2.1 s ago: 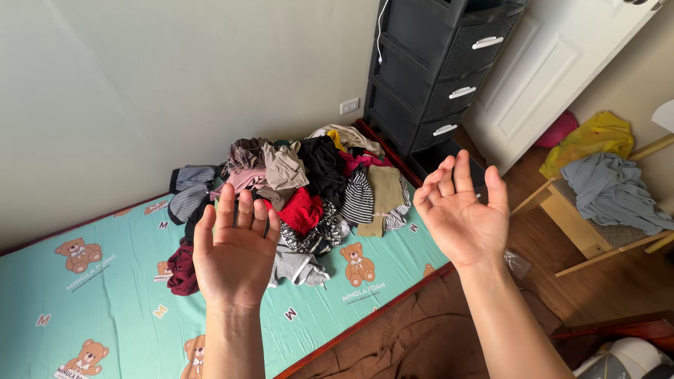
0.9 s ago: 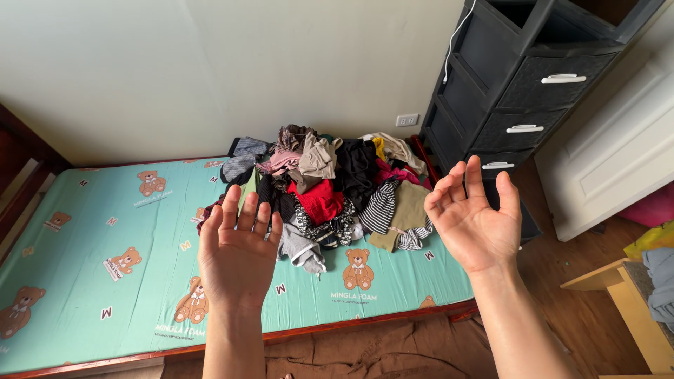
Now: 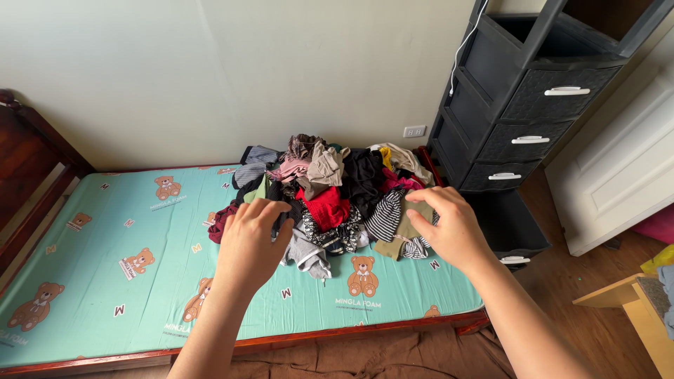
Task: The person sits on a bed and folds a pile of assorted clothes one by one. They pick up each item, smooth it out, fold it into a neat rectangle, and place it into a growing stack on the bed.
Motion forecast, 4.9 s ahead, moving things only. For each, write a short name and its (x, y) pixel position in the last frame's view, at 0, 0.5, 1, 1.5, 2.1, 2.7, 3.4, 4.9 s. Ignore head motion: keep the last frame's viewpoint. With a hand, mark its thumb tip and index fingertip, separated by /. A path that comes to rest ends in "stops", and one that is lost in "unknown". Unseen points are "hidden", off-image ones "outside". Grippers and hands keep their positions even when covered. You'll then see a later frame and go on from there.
black striped camisole: (385, 216) (385, 216) (385, 216) (385, 216) (385, 216) (385, 216) (385, 216) (423, 279)
left hand: (290, 222)/(287, 209) (284, 221)/(283, 210) (263, 182)/(263, 174) (282, 172)/(284, 164) (362, 179)/(364, 174) (371, 214)/(377, 208) (394, 254)/(405, 245) (415, 241)/(414, 235)
right hand: (409, 212)/(410, 199) (398, 208)/(399, 196) (378, 182)/(381, 170) (410, 193)/(415, 182) (434, 201)/(440, 192) (398, 243)/(409, 237) (401, 248)/(408, 246) (452, 347)/(458, 342)

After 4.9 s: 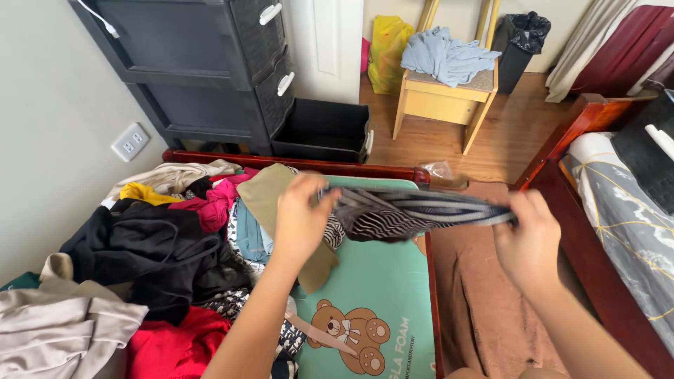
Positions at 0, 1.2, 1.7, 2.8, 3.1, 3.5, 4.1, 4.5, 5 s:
black striped camisole: (400, 214) (380, 291) (378, 289) (384, 307) (385, 309) (383, 259) (380, 255) (388, 244) (402, 255)
left hand: (334, 197)/(323, 193) (350, 253)/(336, 255) (332, 255)/(319, 255) (331, 364)/(341, 361) (317, 356)/(332, 356) (319, 236)/(324, 240) (348, 271)/(341, 273) (333, 210)/(332, 212) (342, 240)/(345, 222)
right hand: (501, 221)/(498, 209) (396, 251)/(413, 246) (420, 266)/(425, 270) (454, 344)/(441, 341) (470, 359)/(455, 351) (437, 248)/(429, 253) (411, 276)/(415, 273) (457, 225)/(450, 221) (469, 257)/(464, 237)

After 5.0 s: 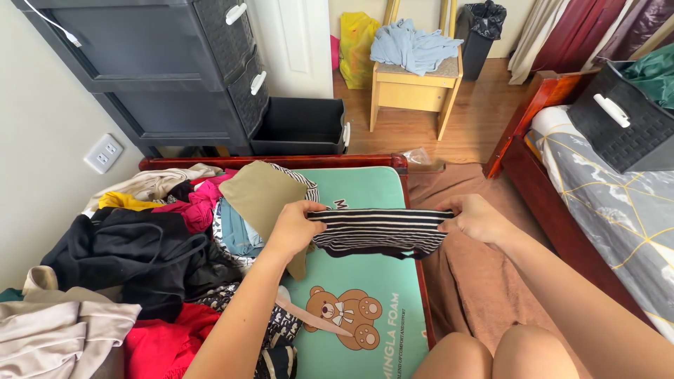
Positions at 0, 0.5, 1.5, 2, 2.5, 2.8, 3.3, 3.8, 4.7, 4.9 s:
black striped camisole: (379, 232) (379, 224) (376, 232) (375, 248) (383, 252) (387, 263) (378, 258) (369, 234) (368, 251) (379, 237)
left hand: (322, 226)/(324, 209) (312, 218)/(310, 214) (320, 221)/(315, 211) (309, 236)/(310, 232) (304, 227)/(314, 230) (369, 217)/(376, 218) (379, 225)/(382, 212) (343, 198)/(344, 182) (346, 222)/(353, 210) (349, 235)/(355, 226)
right hand: (442, 229)/(436, 212) (447, 210)/(443, 207) (442, 218)/(437, 211) (447, 233)/(438, 228) (450, 218)/(438, 220) (403, 225)/(396, 226) (422, 207)/(409, 182) (405, 253)/(388, 252) (394, 216)/(388, 209) (397, 223)/(396, 220)

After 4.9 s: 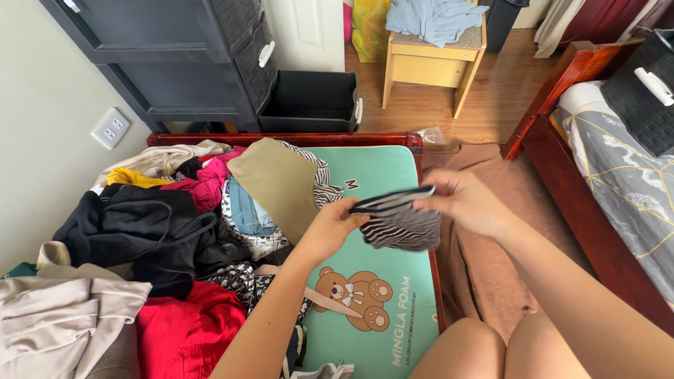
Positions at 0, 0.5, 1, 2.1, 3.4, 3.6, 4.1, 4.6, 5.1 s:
black striped camisole: (398, 219) (402, 231) (429, 244) (387, 184) (390, 198) stops
olive green top: (277, 181) (277, 181) (277, 181) (277, 181) (277, 181) (277, 181) (277, 181) (266, 177) (390, 221)
left hand: (366, 216)/(373, 207) (390, 206)/(393, 202) (415, 191)/(425, 188) (365, 196)/(377, 183) (391, 209)/(374, 187) (393, 209)/(372, 184) (369, 212)/(358, 183) (307, 208)/(307, 208) (359, 164)/(362, 163)
right hand: (418, 206)/(417, 202) (436, 210)/(439, 205) (453, 234)/(443, 218) (403, 205)/(401, 193) (384, 180)/(382, 161) (385, 184)/(378, 166) (446, 215)/(442, 189) (415, 225)/(412, 208) (398, 255)/(388, 244)

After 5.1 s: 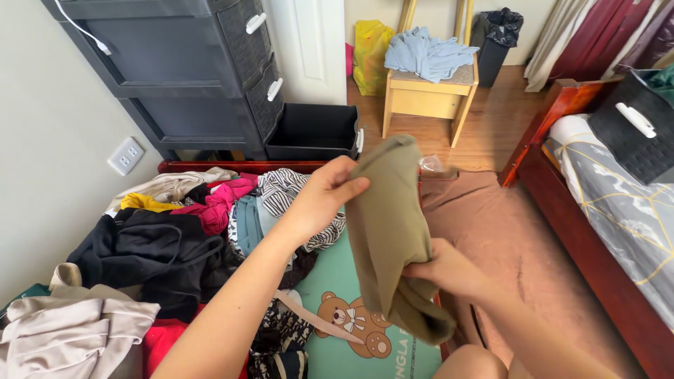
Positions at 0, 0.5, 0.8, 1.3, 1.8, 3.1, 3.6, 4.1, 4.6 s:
olive green top: (395, 237) (398, 239) (384, 207) (400, 200) (374, 303) (371, 284) (376, 284) (370, 291) (352, 297)
left hand: (366, 183)/(368, 183) (358, 206)/(359, 205) (363, 188)/(363, 178) (346, 143)/(349, 139) (330, 364)/(338, 364) (336, 309)/(324, 294) (325, 294)/(316, 283) (329, 293)/(323, 280) (334, 288)/(338, 289)
right hand: (404, 272)/(394, 260) (483, 222)/(476, 220) (472, 187)/(465, 183) (482, 147)/(474, 140) (452, 367)/(439, 362) (415, 292)/(425, 283) (434, 294)/(427, 280) (410, 285)/(396, 261) (372, 292)/(367, 283)

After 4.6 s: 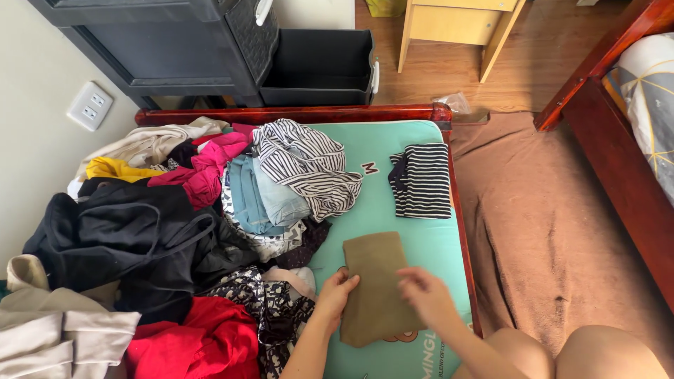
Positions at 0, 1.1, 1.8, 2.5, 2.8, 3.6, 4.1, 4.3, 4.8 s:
olive green top: (377, 287) (416, 206) (429, 172) (436, 181) stops
bundle of white floral and teal garments: (247, 205) (247, 205) (247, 205) (247, 205) (247, 205) (247, 205) (247, 184) (243, 178) (342, 260)
left hand: (356, 276)/(360, 275) (389, 187)/(386, 189) (406, 161)/(397, 144) (403, 184)/(393, 162) (298, 210)/(267, 190) (285, 229)/(270, 221) (282, 217)/(275, 202) (268, 207)/(258, 188) (295, 225)/(311, 223)
right hand: (402, 285)/(395, 272) (433, 205)/(426, 197) (435, 168)/(449, 143) (447, 182)/(454, 156) (497, 223)/(505, 204) (506, 251)/(514, 236) (503, 250)/(506, 239) (509, 251)/(510, 242) (455, 247)/(429, 250)

